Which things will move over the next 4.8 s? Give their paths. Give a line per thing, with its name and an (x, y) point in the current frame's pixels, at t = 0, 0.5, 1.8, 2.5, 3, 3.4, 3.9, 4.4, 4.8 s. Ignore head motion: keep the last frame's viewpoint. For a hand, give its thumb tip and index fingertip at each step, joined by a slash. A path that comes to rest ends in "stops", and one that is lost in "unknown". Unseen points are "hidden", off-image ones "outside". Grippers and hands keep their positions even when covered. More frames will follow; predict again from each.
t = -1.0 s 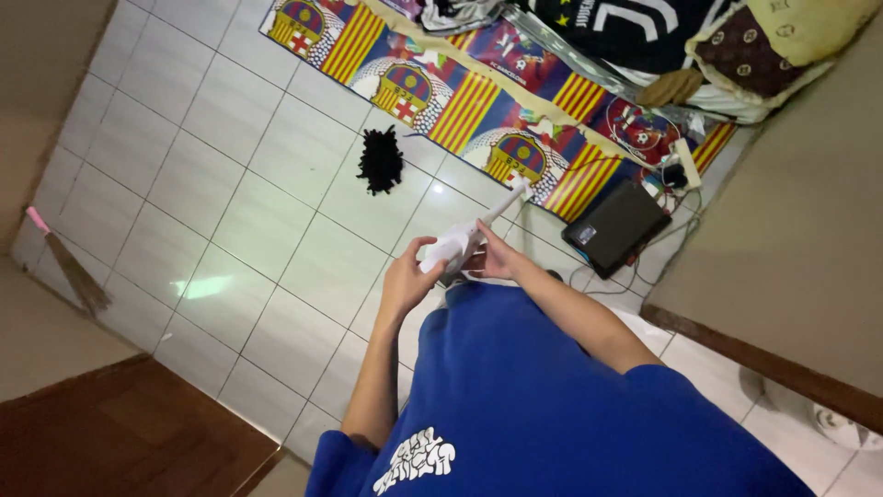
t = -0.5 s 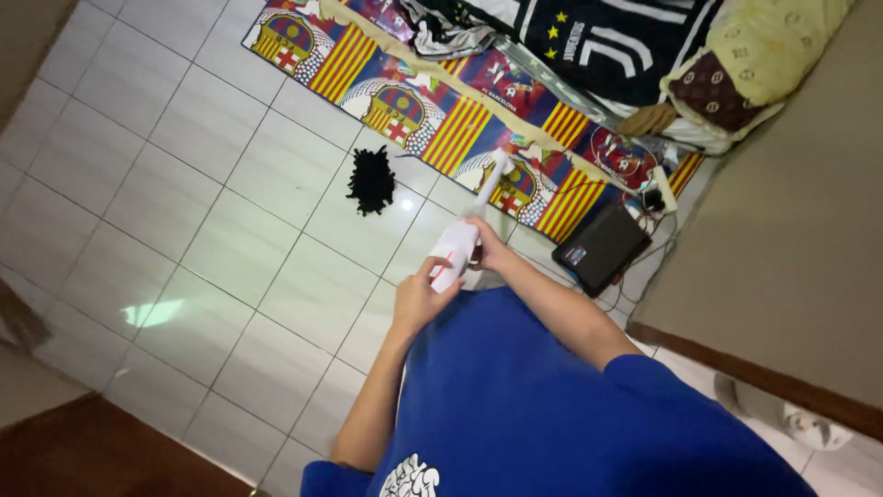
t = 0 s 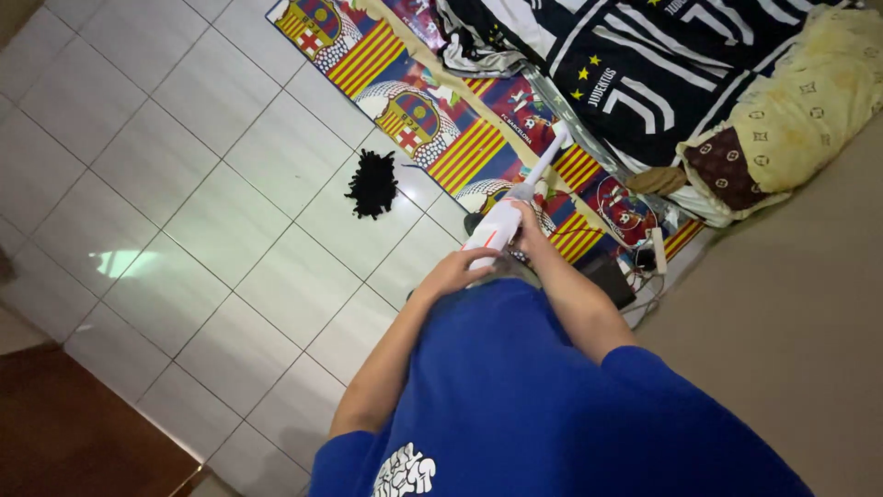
white handheld stick vacuum cleaner: (506, 211) (514, 163) (343, 149) outside outside outside outside outside outside
left hand: (491, 272)/(499, 253) (501, 189)/(498, 177) (306, 178)/(309, 163) outside outside outside outside outside outside
right hand: (511, 197)/(498, 200) (516, 151)/(503, 166) (358, 138)/(348, 153) (312, 7)/(306, 31) outside outside outside outside outside

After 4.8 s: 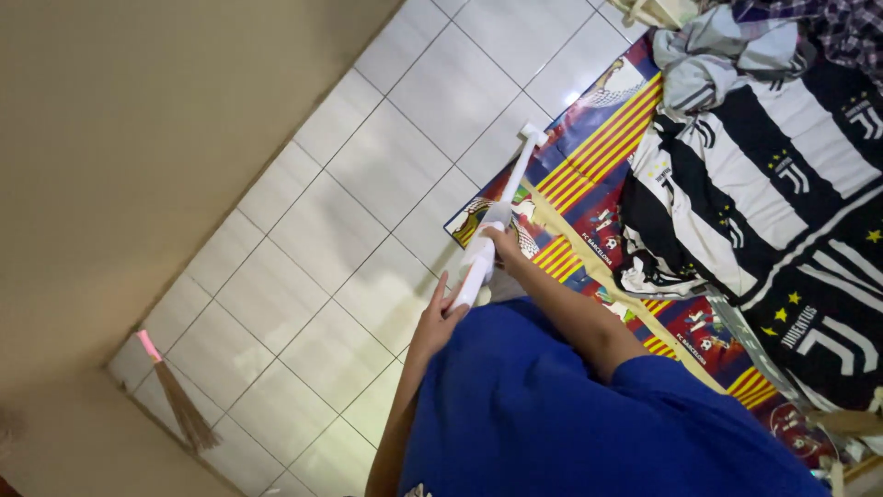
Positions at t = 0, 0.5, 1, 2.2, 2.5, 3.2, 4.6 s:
white handheld stick vacuum cleaner: (490, 231) (493, 181) (485, 159) (341, 337) (301, 353) (177, 349) (225, 490)
left hand: (465, 308)/(442, 273) (455, 240)/(445, 206) (454, 181)/(468, 177) (318, 356)/(334, 352) (267, 376)/(282, 370) (135, 365)/(163, 344) (180, 472)/(210, 466)
right hand: (485, 230)/(486, 228) (490, 174)/(487, 182) (477, 188)/(480, 178) (298, 356)/(310, 355) (252, 377)/(264, 370) (161, 360)/(153, 353) (216, 475)/(217, 462)

